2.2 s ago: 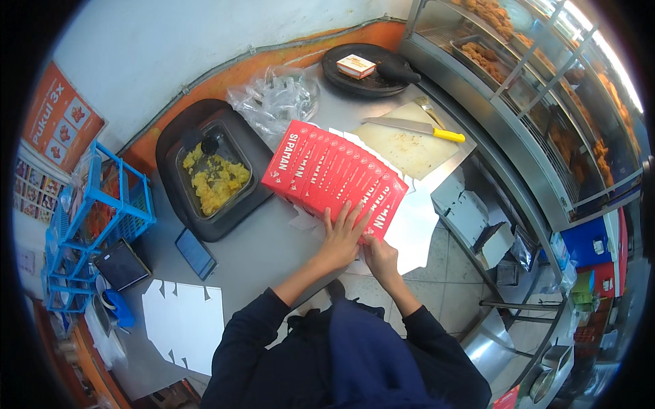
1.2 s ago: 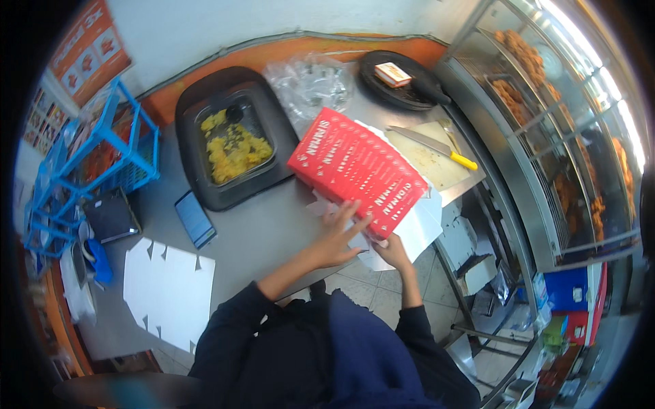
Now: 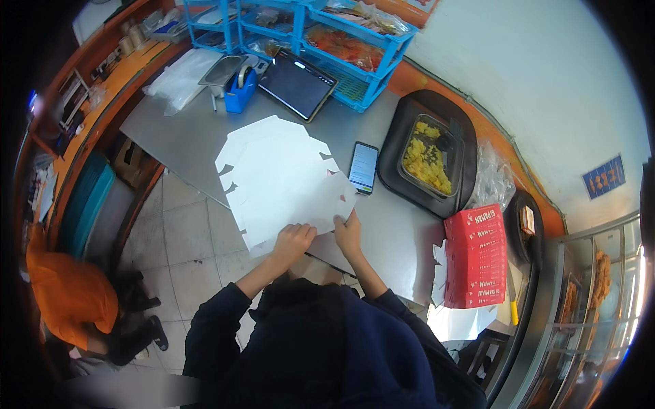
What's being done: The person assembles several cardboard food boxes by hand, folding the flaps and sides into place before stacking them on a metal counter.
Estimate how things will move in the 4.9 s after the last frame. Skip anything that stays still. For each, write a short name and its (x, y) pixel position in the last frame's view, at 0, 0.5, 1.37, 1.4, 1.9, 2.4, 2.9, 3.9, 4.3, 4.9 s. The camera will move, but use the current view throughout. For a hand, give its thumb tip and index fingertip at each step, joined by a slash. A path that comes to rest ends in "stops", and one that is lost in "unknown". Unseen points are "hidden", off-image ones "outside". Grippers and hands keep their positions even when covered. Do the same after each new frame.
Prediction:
red and white cardboard food box: (285, 184) (269, 194) (182, 207) (182, 209) (199, 188) (174, 269) (178, 239) (336, 110) (352, 184) (500, 236)
left hand: (310, 236)/(311, 231) (237, 166)/(264, 160) (247, 202)/(263, 184) (247, 203)/(258, 179) (274, 198)/(273, 186) (268, 207)/(264, 203) (265, 216)/(243, 189) (317, 118)/(313, 100) (332, 119)/(347, 114) (456, 231)/(469, 220)
right hand: (336, 214)/(342, 199) (311, 232)/(301, 228) (282, 201)/(275, 182) (276, 199)/(268, 180) (239, 199)/(228, 178) (244, 219)/(239, 227) (269, 209)/(228, 180) (344, 184)/(332, 167) (371, 226)/(381, 175) (460, 248)/(476, 238)

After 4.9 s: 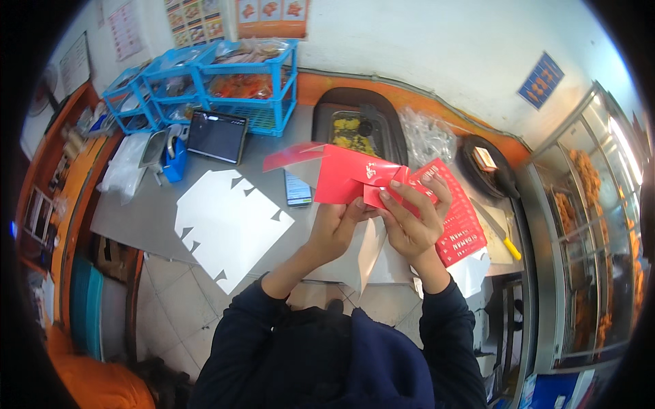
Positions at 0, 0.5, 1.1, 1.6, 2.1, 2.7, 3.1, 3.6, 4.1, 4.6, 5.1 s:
stack of nested red food boxes: (453, 218) (453, 218) (453, 218) (453, 218) (452, 213) (455, 216) (455, 217) (446, 217) (444, 217) (439, 213) (439, 213)
red and white cardboard food box: (353, 182) (459, 185) (522, 211) (491, 301) (468, 260) (485, 256) (485, 250) (475, 252) (471, 254) (463, 252) (463, 252)
left hand: (360, 200)/(372, 185) (448, 225)/(456, 216) (524, 263)/(538, 256) (450, 289)/(468, 275) (437, 269)/(461, 251) (436, 271)/(461, 250) (438, 268)/(461, 248) (438, 267)/(460, 246) (409, 260)/(425, 235) (258, 258)/(248, 247) (271, 261)/(261, 250)
right hand: (377, 213)/(383, 197) (469, 236)/(477, 224) (527, 260)/(543, 256) (492, 288)/(497, 283) (482, 260)/(491, 255) (442, 283)/(448, 272) (438, 274)/(447, 264) (429, 277)/(432, 269) (436, 296)/(441, 290) (367, 268)/(366, 257) (275, 230)/(276, 219)

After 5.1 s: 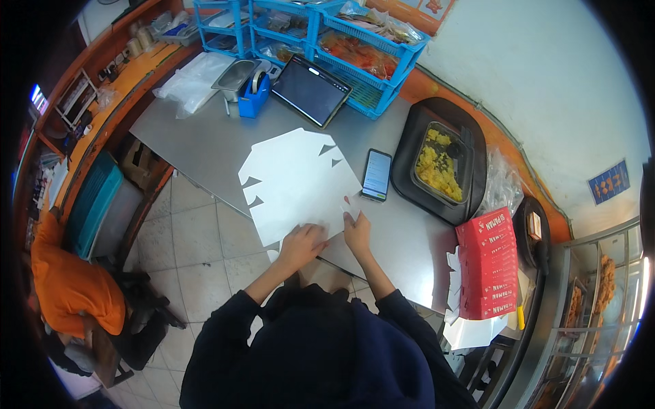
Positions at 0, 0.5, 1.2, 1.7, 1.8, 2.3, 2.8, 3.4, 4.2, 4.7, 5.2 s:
red and white cardboard food box: (299, 189) (263, 189) (314, 161) (333, 112) (320, 140) (354, 183) (392, 183) (393, 128) (321, 109) (327, 97) (382, 109)
left hand: (324, 242)/(318, 226) (252, 168)/(270, 167) (345, 195)/(362, 180) (387, 204)/(388, 191) (392, 198)/(392, 183) (416, 206)/(413, 182) (397, 239)/(405, 187) (384, 177)/(388, 166) (320, 119)/(341, 114) (349, 111)/(364, 107) (384, 141)/(401, 142)
right hand: (341, 212)/(345, 201) (307, 234)/(301, 228) (372, 204)/(372, 188) (377, 194)/(377, 167) (381, 208)/(376, 191) (393, 210)/(397, 204) (420, 219)/(414, 182) (389, 229)/(394, 213) (352, 230)/(360, 198) (357, 233)/(375, 180) (395, 221)/(407, 190)

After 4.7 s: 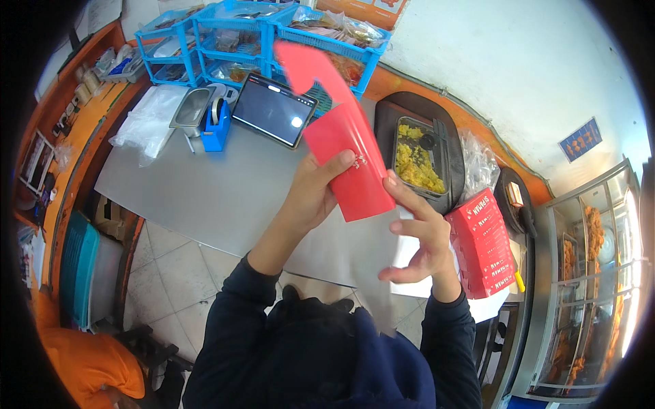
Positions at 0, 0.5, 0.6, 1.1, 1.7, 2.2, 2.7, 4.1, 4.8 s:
red and white cardboard food box: (348, 164) (396, 171) (399, 168) (450, 207) (517, 249) (528, 246) (508, 249) (449, 244) (499, 214)
left hand: (347, 150)/(359, 139) (393, 181)/(406, 176) (409, 195)/(419, 187) (469, 247)/(473, 233) (517, 265)/(526, 256) (528, 272)/(538, 261) (515, 240)/(515, 227) (471, 254)/(466, 229) (496, 268)/(513, 238)
right hand: (379, 274)/(390, 223) (410, 252)/(420, 225) (414, 250)/(418, 233) (466, 242)/(474, 233) (535, 279)/(541, 278) (538, 278)/(547, 277) (486, 273)/(516, 268) (480, 260)/(490, 257) (514, 240)/(513, 226)

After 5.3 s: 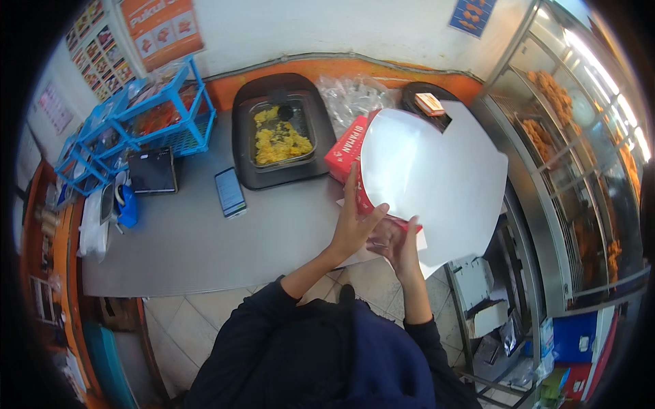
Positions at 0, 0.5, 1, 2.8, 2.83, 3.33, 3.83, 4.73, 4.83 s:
stack of nested red food boxes: (348, 151) (348, 151) (393, 178) (379, 175) (372, 171) (471, 365) hidden hidden outside
red and white cardboard food box: (420, 184) (465, 255) (437, 247) hidden hidden hidden hidden hidden hidden
left hand: (386, 210)/(356, 166) (441, 273)/(450, 226) (409, 243)/(422, 215) (336, 141)/(334, 139) (333, 140)/(331, 136) (462, 314)/(484, 279) unknown
right hand: (398, 224)/(379, 223) (429, 280)/(448, 251) (420, 283)/(414, 267) (411, 212)/(411, 205) (410, 214)/(410, 207) outside/(442, 402) unknown

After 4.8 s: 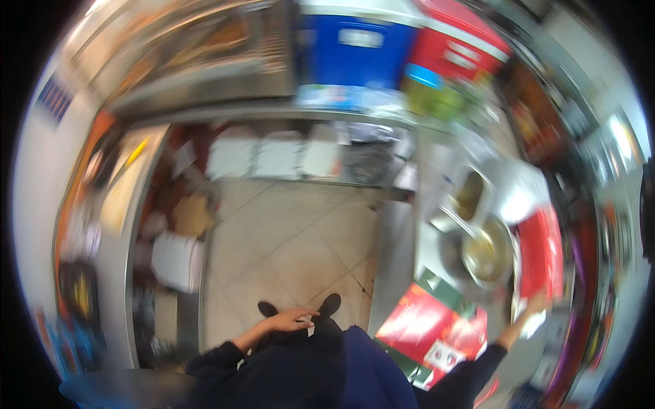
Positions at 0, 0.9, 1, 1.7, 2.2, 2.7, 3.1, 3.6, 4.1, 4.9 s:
clear plastic bag of greens: (80, 231) (80, 231) (80, 231) (80, 231) (80, 231) (80, 231) (80, 231) (80, 231) (80, 231) (78, 192)
left hand: (312, 327)/(317, 316) (215, 363)/(226, 358) (187, 361)/(192, 354) (140, 389)/(139, 394) stops
right hand: (548, 290)/(550, 297) (271, 276)/(269, 271) (204, 271)/(203, 265) (122, 335)/(119, 331) (119, 334)/(115, 330) (114, 332)/(112, 329) (114, 333)/(112, 330) (111, 334)/(108, 330) (115, 336)/(108, 331) (69, 178)/(70, 170)

